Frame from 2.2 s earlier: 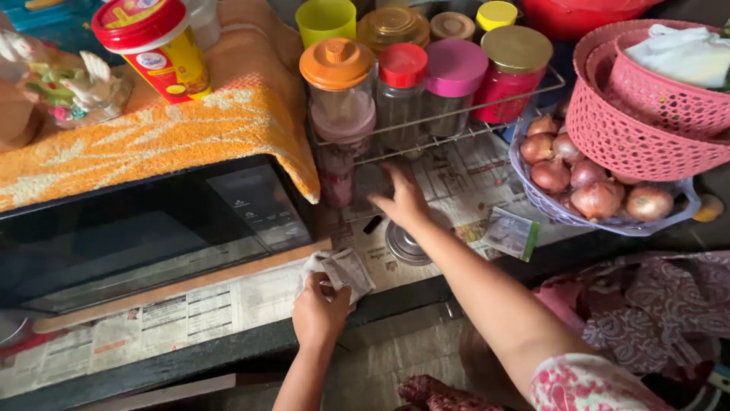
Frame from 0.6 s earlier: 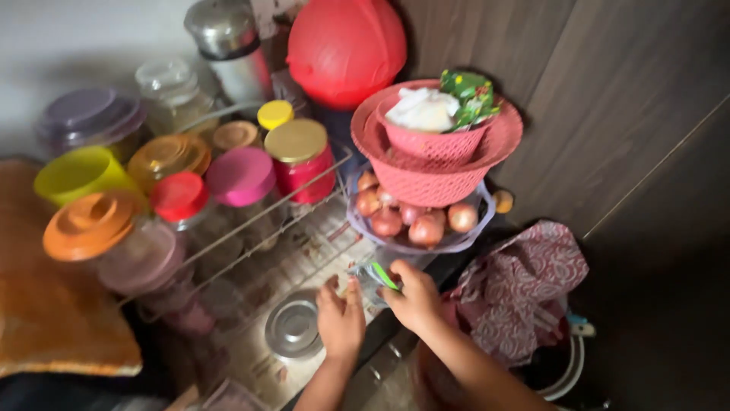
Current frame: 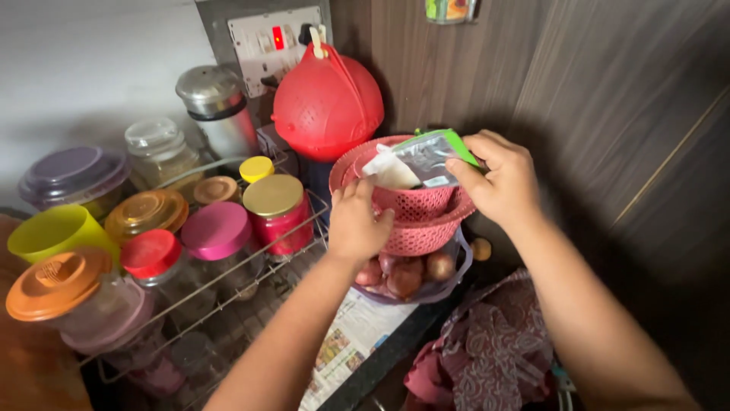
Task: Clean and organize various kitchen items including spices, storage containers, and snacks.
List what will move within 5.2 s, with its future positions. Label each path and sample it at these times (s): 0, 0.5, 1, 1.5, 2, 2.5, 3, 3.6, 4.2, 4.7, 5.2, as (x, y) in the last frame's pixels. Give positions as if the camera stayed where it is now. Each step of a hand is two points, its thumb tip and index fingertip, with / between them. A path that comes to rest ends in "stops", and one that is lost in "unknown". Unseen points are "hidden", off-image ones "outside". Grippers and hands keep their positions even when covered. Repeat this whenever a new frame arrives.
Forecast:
round steel container: (270, 387) (270, 387) (270, 387) (270, 387) (279, 368) (260, 370) outside outside outside outside outside
silver sachet with green edge: (433, 158) (410, 149) (396, 163) (394, 166) (394, 157) stops
small green printed sachet: outside outside outside outside outside outside outside (255, 387) (381, 182) (366, 200) (391, 203)
left hand: (389, 209)/(369, 175) (383, 135)/(400, 137) (350, 185)/(355, 191) (322, 255)/(326, 254) (260, 358)/(261, 360) outside/(248, 409) outside outside unknown
right hand: (451, 161)/(457, 150) (438, 147)/(436, 137) (402, 164)/(408, 155) (394, 164)/(401, 147) (291, 387)/(299, 345) outside/(269, 340) outside (263, 380)/(263, 380) (378, 181)/(381, 167) (364, 198)/(369, 197) outside/(229, 408)

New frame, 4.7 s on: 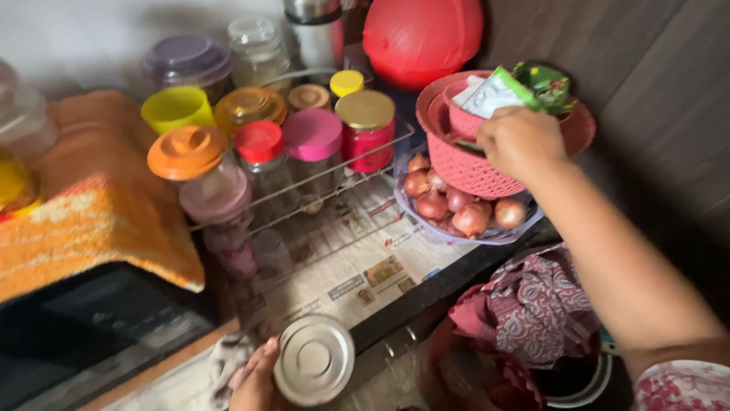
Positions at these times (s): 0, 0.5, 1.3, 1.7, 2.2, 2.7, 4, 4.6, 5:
pale pink-grey wiping cloth: (232, 363) (232, 363) (232, 363) (232, 363) (232, 363) (268, 323) (383, 267) (395, 245) (395, 245)
round steel container: (314, 360) (341, 390) outside outside outside outside outside outside outside
small green printed sachet: (469, 146) (492, 150) stops
small black piece: hidden (313, 330) (240, 409) (257, 384) (237, 381) (217, 397) (226, 401) outside outside
left hand: (270, 354)/(284, 347) (299, 347)/(310, 344) outside/(238, 404) (241, 388)/(252, 383) (223, 388)/(240, 380) (196, 403)/(216, 398) (208, 403)/(226, 402) outside outside/(234, 410)
right hand: (478, 142)/(483, 141) (322, 334)/(311, 318) (374, 223)/(362, 208) (375, 220)/(363, 220) (315, 303)/(309, 291) (309, 308)/(281, 292) (393, 269)/(376, 262) (341, 273)/(359, 232) (339, 270)/(336, 232)

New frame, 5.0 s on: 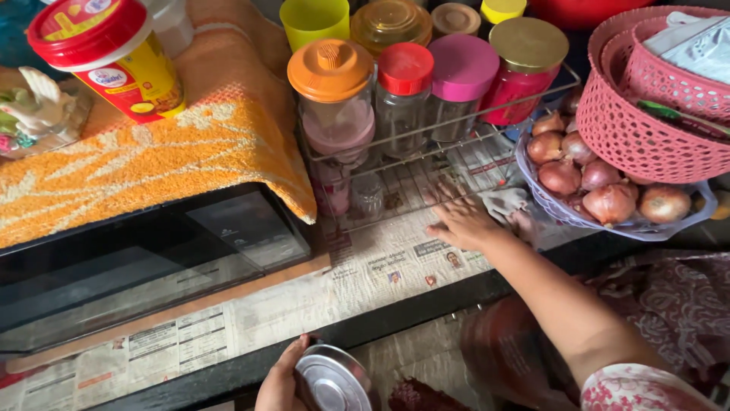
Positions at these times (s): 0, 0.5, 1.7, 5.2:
pale pink-grey wiping cloth: (510, 210) (510, 210) (511, 224) (534, 265)
round steel container: (334, 384) (352, 378) (338, 370) hidden
small black piece: (313, 340) (330, 329) (318, 319) hidden
left hand: (301, 338)/(313, 339) (317, 330)/(329, 332) (306, 319)/(323, 323) unknown
right hand: (427, 229)/(430, 187) (400, 254)/(401, 216) (495, 225)/(496, 207) (522, 269)/(540, 246)

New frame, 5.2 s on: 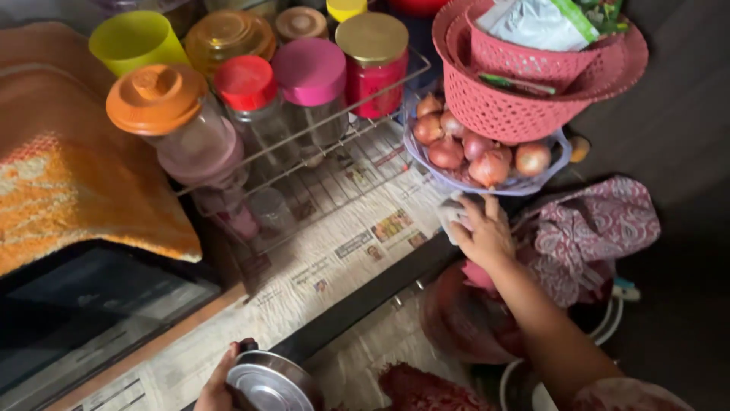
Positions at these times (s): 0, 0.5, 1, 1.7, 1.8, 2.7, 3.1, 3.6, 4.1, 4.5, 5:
pale pink-grey wiping cloth: (456, 217) (327, 294) (496, 202) (289, 261) (314, 243) (113, 354) (251, 303) (217, 321) (88, 405) outside outside
round steel container: hidden (274, 368) outside outside outside outside outside outside outside outside outside
right hand: (449, 224)/(459, 199) (329, 327)/(310, 307) (498, 192)/(504, 184) (303, 279)/(287, 269) (304, 259)/(303, 246) (98, 360)/(110, 340) (256, 298)/(260, 281) (205, 342)/(218, 321) outside/(88, 399) outside outside

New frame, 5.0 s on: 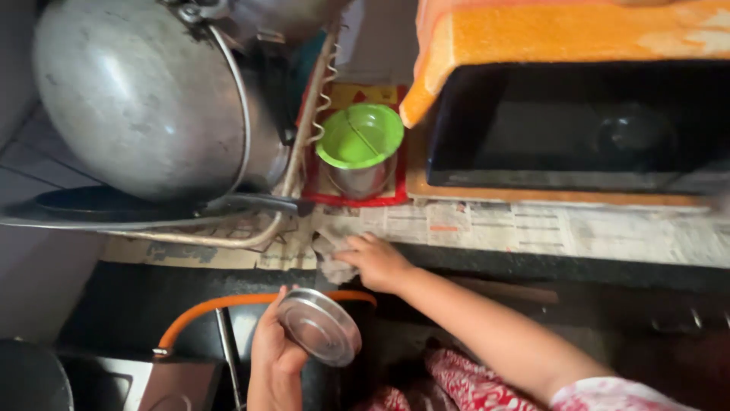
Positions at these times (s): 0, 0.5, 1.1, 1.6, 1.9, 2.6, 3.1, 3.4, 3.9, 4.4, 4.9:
pale pink-grey wiping cloth: (336, 256) (641, 272) (404, 181) (477, 199) (558, 206) (660, 175) (450, 178) outside (425, 128) (697, 143) (452, 186)
round steel container: (318, 326) (345, 318) (371, 314) (376, 312) (380, 313) (397, 307) (369, 306) (366, 281) (385, 270) (388, 269) (407, 263)
left hand: (282, 287)/(294, 288) (312, 278)/(324, 280) (342, 273)/(358, 279) (348, 269)/(363, 275) (356, 267)/(370, 272) (375, 260)/(390, 273) (343, 275)/(359, 281) (343, 240)/(361, 250) (359, 223)/(374, 231) (364, 225)/(381, 233) (386, 214)/(404, 225)
right hand: (364, 263)/(340, 253) (642, 292)/(630, 271) (417, 215)/(406, 204) (489, 223)/(479, 208) (572, 230)/(567, 211) (625, 175)/(681, 161) (447, 198)/(453, 182) (683, 139)/outside (420, 155)/(414, 140) (631, 147)/(700, 120) (445, 207)/(426, 184)

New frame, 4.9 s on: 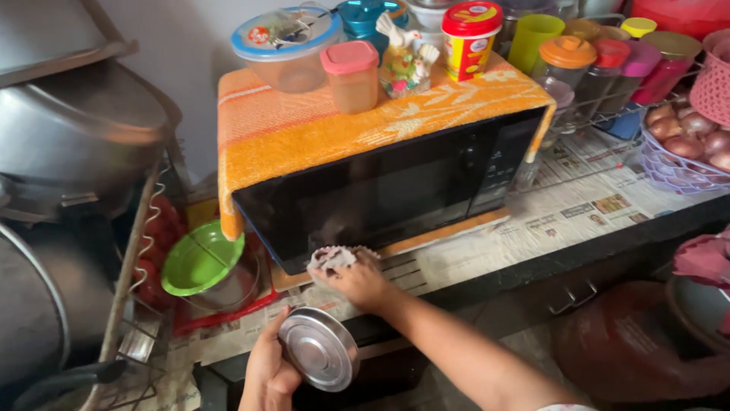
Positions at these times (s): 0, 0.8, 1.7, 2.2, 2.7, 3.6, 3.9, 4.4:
pale pink-grey wiping cloth: (336, 261) (540, 256) (570, 256) (694, 225) (625, 238) outside outside outside
round steel container: (318, 349) (305, 380) (477, 314) (458, 318) (477, 340) outside outside outside
left hand: (284, 308)/(305, 313) (274, 341)/(293, 345) (455, 272)/(466, 280) (443, 283)/(450, 288) (453, 296)/(467, 304) outside outside outside
right hand: (337, 282)/(312, 268) (510, 267)/(521, 262) (588, 275)/(579, 265) (705, 231)/(716, 222) (617, 247)/(620, 240) (499, 395)/(503, 404) outside outside

